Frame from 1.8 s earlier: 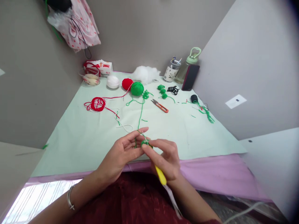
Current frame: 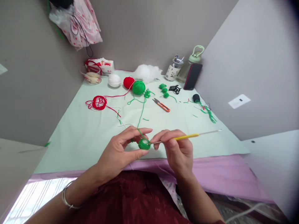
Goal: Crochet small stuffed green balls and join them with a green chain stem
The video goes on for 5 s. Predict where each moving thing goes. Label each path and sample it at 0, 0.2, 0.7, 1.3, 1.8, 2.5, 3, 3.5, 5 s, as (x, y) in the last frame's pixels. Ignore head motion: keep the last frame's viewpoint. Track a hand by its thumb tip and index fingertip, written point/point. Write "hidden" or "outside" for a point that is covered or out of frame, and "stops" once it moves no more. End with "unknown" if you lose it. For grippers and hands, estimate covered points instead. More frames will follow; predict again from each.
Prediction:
yellow-handled crochet hook: (184, 137) (184, 141) (160, 175) (185, 142) (181, 160) (180, 143) (179, 132) (160, 171) (186, 141)
left hand: (149, 150)/(152, 130) (149, 151)/(152, 131) (150, 146)/(149, 129) (147, 146)/(149, 129) (148, 141)/(153, 130) (154, 153)/(153, 130) (152, 152)/(153, 131) (145, 138)/(146, 124) (144, 141)/(153, 131)
right hand: (169, 140)/(161, 142) (167, 143)/(159, 144) (151, 153)/(142, 155) (170, 140)/(165, 140) (161, 146)/(157, 142) (162, 141)/(157, 140) (167, 136)/(158, 139) (150, 150)/(142, 148) (174, 139)/(169, 140)

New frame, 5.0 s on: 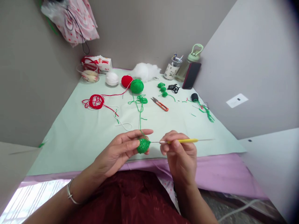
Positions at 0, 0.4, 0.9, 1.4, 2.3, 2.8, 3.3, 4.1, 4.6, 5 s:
yellow-handled crochet hook: (184, 141) (181, 138) (176, 149) (177, 136) (155, 177) (185, 157) (177, 163) (179, 149) (180, 136) (166, 174)
left hand: (141, 141)/(151, 131) (139, 138)/(153, 130) (152, 153)/(150, 128) (151, 153)/(151, 131) (147, 141)/(148, 127) (149, 150)/(149, 126) (151, 150)/(148, 127) (151, 151)/(155, 133) (154, 155)/(154, 133) (151, 147)/(148, 129)
right hand: (172, 139)/(166, 140) (171, 137)/(165, 139) (157, 144)/(151, 142) (165, 140)/(158, 142) (149, 154)/(138, 157) (165, 152)/(158, 149) (154, 149)/(148, 145) (165, 145)/(159, 144) (169, 139)/(162, 143) (152, 152)/(145, 149)

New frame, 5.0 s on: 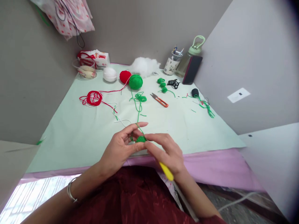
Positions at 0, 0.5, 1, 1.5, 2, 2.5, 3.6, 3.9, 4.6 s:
small green crocheted ball with its working yarn: (141, 141) (143, 143) (143, 147) (150, 148) (146, 145) (143, 146) (142, 144) (143, 150) (147, 148)
yellow-handled crochet hook: (165, 170) (186, 147) (184, 138) (181, 138) (178, 133) (181, 141) (186, 142) (187, 139) (180, 155)
left hand: (150, 143)/(147, 125) (149, 144)/(151, 127) (144, 136)/(156, 128) (150, 143)/(155, 128) (154, 152)/(151, 126) (154, 153)/(151, 128) (151, 150)/(151, 126) (145, 139)/(154, 130) (155, 159)/(155, 130)
right hand: (151, 148)/(144, 145) (167, 143)/(160, 139) (168, 138)/(162, 138) (167, 138)/(160, 139) (166, 136)/(158, 139) (164, 143)/(155, 145) (169, 141)/(163, 140) (172, 140)/(166, 141) (159, 147)/(153, 144)

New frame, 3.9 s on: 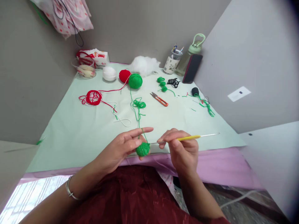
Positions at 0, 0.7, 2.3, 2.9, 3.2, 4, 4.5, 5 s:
small green crocheted ball with its working yarn: (143, 149) (147, 148) (149, 147) (144, 145) (141, 149) (146, 148) (144, 145) (144, 144)
yellow-handled crochet hook: (186, 138) (180, 154) (186, 168) (189, 150) (184, 139) (179, 142) (183, 139) (179, 176)
left hand: (144, 139)/(154, 129) (155, 158)/(154, 129) (154, 151)/(154, 125) (148, 148)/(149, 125) (142, 139)/(155, 133) (155, 157)/(154, 128) (153, 152)/(153, 127) (152, 147)/(151, 126)
right hand: (172, 139)/(166, 140) (159, 146)/(152, 143) (160, 154)/(155, 148) (171, 147)/(165, 144) (172, 140)/(166, 141) (164, 142)/(157, 142) (167, 142)/(158, 144) (153, 157)/(146, 152)

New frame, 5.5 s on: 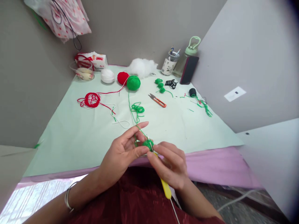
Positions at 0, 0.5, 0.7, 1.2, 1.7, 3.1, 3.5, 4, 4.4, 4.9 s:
small green crocheted ball with its working yarn: (148, 146) (148, 144) (147, 148) (148, 151) (147, 149) (138, 151) (149, 149) (145, 146) (147, 148) (147, 145)
yellow-handled crochet hook: (164, 183) (161, 175) (172, 179) (187, 173) (190, 165) (181, 137) (180, 144) (179, 139) (178, 141) (179, 143)
left hand: (150, 147)/(148, 123) (149, 143)/(145, 122) (151, 148)/(151, 127) (154, 158)/(152, 127) (156, 157)/(147, 121) (141, 137)/(155, 135) (155, 157)/(153, 128) (153, 155)/(150, 124) (150, 149)/(151, 127) (148, 146)/(149, 125)
right hand: (152, 155)/(146, 160) (151, 151)/(144, 152) (153, 157)/(148, 156) (164, 160)/(160, 155) (171, 158)/(164, 152) (169, 140)/(163, 141) (165, 141)/(160, 142) (166, 138)/(160, 140) (165, 141)/(158, 143) (165, 141)/(158, 141)

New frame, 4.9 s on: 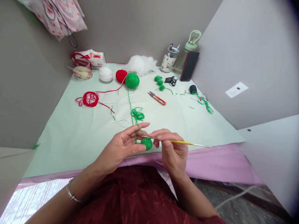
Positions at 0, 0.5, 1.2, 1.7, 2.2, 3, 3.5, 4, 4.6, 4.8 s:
small green crocheted ball with its working yarn: (147, 144) (145, 141) (142, 140) (143, 142) (145, 140) (148, 145) (145, 141) (143, 145) (142, 144) (147, 140)
yellow-handled crochet hook: (178, 142) (176, 139) (183, 143) (183, 141) (165, 178) (165, 175) (165, 173) (186, 171) (182, 139) (166, 166)
left hand: (148, 145)/(149, 123) (149, 143)/(146, 120) (147, 144)/(143, 118) (149, 145)/(146, 121) (148, 140)/(143, 120) (149, 144)/(146, 121) (148, 141)/(143, 119) (146, 141)/(147, 123) (147, 141)/(149, 125) (151, 141)/(149, 122)
right hand: (164, 139)/(158, 140) (161, 138)/(155, 139) (166, 141)/(159, 140) (167, 142)/(159, 142) (150, 152)/(145, 150) unknown

